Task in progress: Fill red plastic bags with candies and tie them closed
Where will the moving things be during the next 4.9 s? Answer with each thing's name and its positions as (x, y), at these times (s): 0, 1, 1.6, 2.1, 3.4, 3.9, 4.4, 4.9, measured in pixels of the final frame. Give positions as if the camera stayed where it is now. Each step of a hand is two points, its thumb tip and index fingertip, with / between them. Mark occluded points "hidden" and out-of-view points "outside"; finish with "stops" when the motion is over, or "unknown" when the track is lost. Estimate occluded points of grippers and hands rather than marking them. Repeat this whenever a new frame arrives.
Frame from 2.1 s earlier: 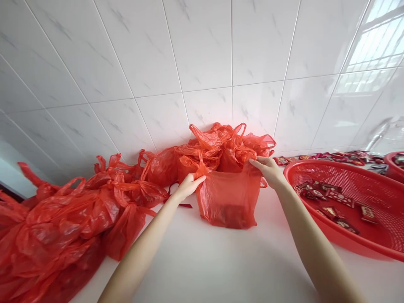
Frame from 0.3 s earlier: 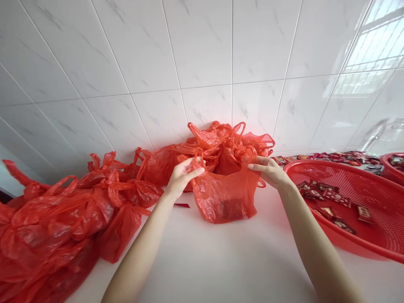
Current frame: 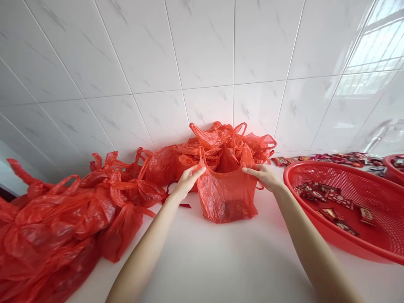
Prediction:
red plastic bag with candies: (227, 195) (231, 188) (229, 194) (228, 202) (228, 205) stops
left hand: (207, 167)/(207, 170) (211, 162)/(207, 158) (215, 164)/(216, 168) (221, 169)/(220, 175) (210, 162)/(210, 157) (202, 167)/(197, 150) (204, 163)/(203, 154) (217, 169)/(215, 161)
right hand: (242, 168)/(243, 170) (253, 154)/(246, 162) (234, 165)/(246, 176) (226, 175)/(236, 180) (225, 167)/(231, 178) (225, 168)/(232, 175) (227, 165)/(227, 174) (218, 180)/(226, 184)

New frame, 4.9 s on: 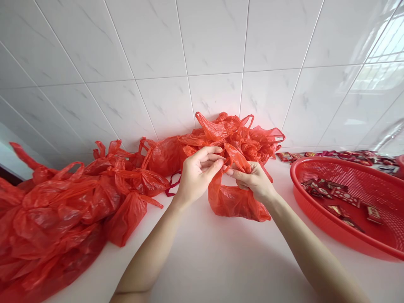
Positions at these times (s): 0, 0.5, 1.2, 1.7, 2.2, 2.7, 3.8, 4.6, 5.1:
left hand: (225, 161)/(223, 153) (215, 160)/(217, 150) (221, 156)/(218, 170) (210, 147)/(213, 152) (226, 171)/(230, 146) (226, 169)/(226, 148) (218, 160)/(217, 148) (224, 168)/(228, 155) (225, 163)/(223, 155)
right hand: (226, 172)/(233, 177) (234, 160)/(246, 173) (226, 173)/(228, 170) (225, 171)/(233, 178) (223, 174)/(223, 174) (222, 177)/(226, 178) (227, 171)/(230, 175) (225, 173)/(225, 168) (226, 170)/(235, 177)

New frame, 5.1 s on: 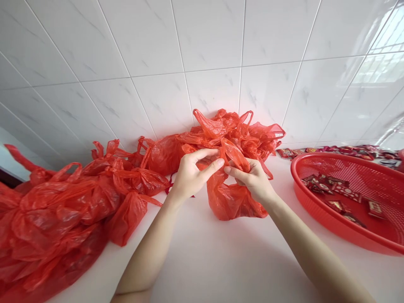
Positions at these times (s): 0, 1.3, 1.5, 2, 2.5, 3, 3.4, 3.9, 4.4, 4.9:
red plastic bag with candies: (235, 199) (232, 188) (233, 193) (234, 195) (235, 204) (234, 204) (231, 201) (223, 201) (222, 200) (228, 201)
left hand: (224, 161)/(222, 152) (202, 144)/(202, 149) (206, 148)/(207, 152) (212, 163)/(215, 166) (229, 164)/(227, 152) (225, 161)/(208, 178) (228, 158)/(231, 176) (223, 154)/(222, 165) (223, 154)/(224, 167) (218, 166)/(217, 167)
right hand: (225, 168)/(234, 175) (251, 142)/(243, 158) (248, 143)/(240, 161) (232, 155)/(232, 169) (225, 181)/(236, 187) (232, 182)/(237, 187) (236, 182)/(226, 178) (232, 171)/(222, 171) (229, 173)/(222, 175) (261, 202)/(263, 209)

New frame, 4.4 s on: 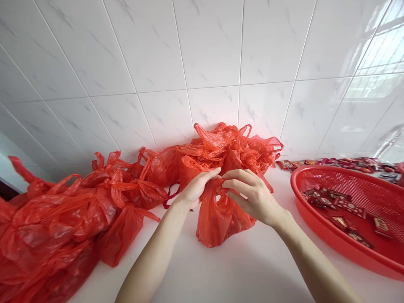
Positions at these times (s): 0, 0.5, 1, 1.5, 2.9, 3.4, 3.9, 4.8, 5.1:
red plastic bag with candies: (221, 217) (228, 218) (233, 213) (224, 227) (116, 163) (114, 167) (111, 172) stops
empty red plastic bag: (212, 138) (212, 138) (212, 138) (212, 138) (212, 138) (212, 138) (216, 130) (233, 230) (227, 242)
left hand: (223, 168)/(223, 181) (218, 179)/(217, 180) (231, 183)/(229, 173) (236, 181)/(234, 181) (103, 130)/(110, 135) unknown
right hand: (229, 188)/(222, 190) (261, 220)/(264, 227) (243, 179)/(245, 180) (218, 209)/(213, 198) (265, 164)/(261, 161) (291, 157)/(287, 155) (283, 162)/(276, 160) (231, 227)/(233, 223) (235, 226)/(245, 225)

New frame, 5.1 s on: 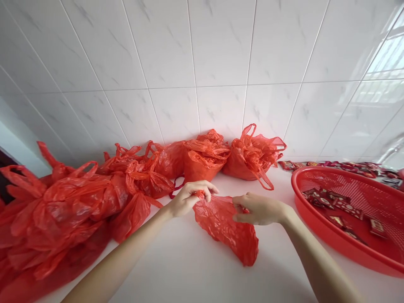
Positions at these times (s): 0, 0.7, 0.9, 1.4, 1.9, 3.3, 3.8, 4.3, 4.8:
empty red plastic bag: (229, 227) (235, 216) (234, 216) (232, 215) (226, 217) (223, 211) (230, 204) (230, 211) (226, 213)
left hand: (205, 196)/(206, 206) (224, 215)/(219, 226) (245, 230)/(217, 241) (223, 228)/(223, 218) unknown
right hand: (236, 215)/(245, 215) (251, 234)/(230, 188) (251, 238)/(229, 194) (250, 245)/(230, 196) (247, 243)/(228, 196) (251, 214)/(241, 213) (248, 197)/(243, 202) (254, 215)/(250, 210) (245, 212)/(240, 212)

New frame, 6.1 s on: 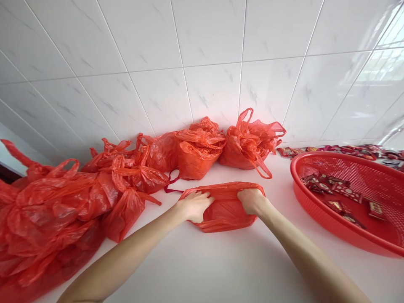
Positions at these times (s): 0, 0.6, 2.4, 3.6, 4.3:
empty red plastic bag: (224, 207) (233, 209) (226, 200) (237, 198) (235, 198)
left hand: (198, 219)/(211, 206) (219, 197)/(224, 202) (218, 207)/(214, 204) (222, 201)/(223, 204) (219, 205)/(218, 200)
right hand: (252, 208)/(241, 205) (246, 193)/(239, 199) (235, 201)/(228, 209) (265, 203)/(249, 190) (248, 202)/(249, 195)

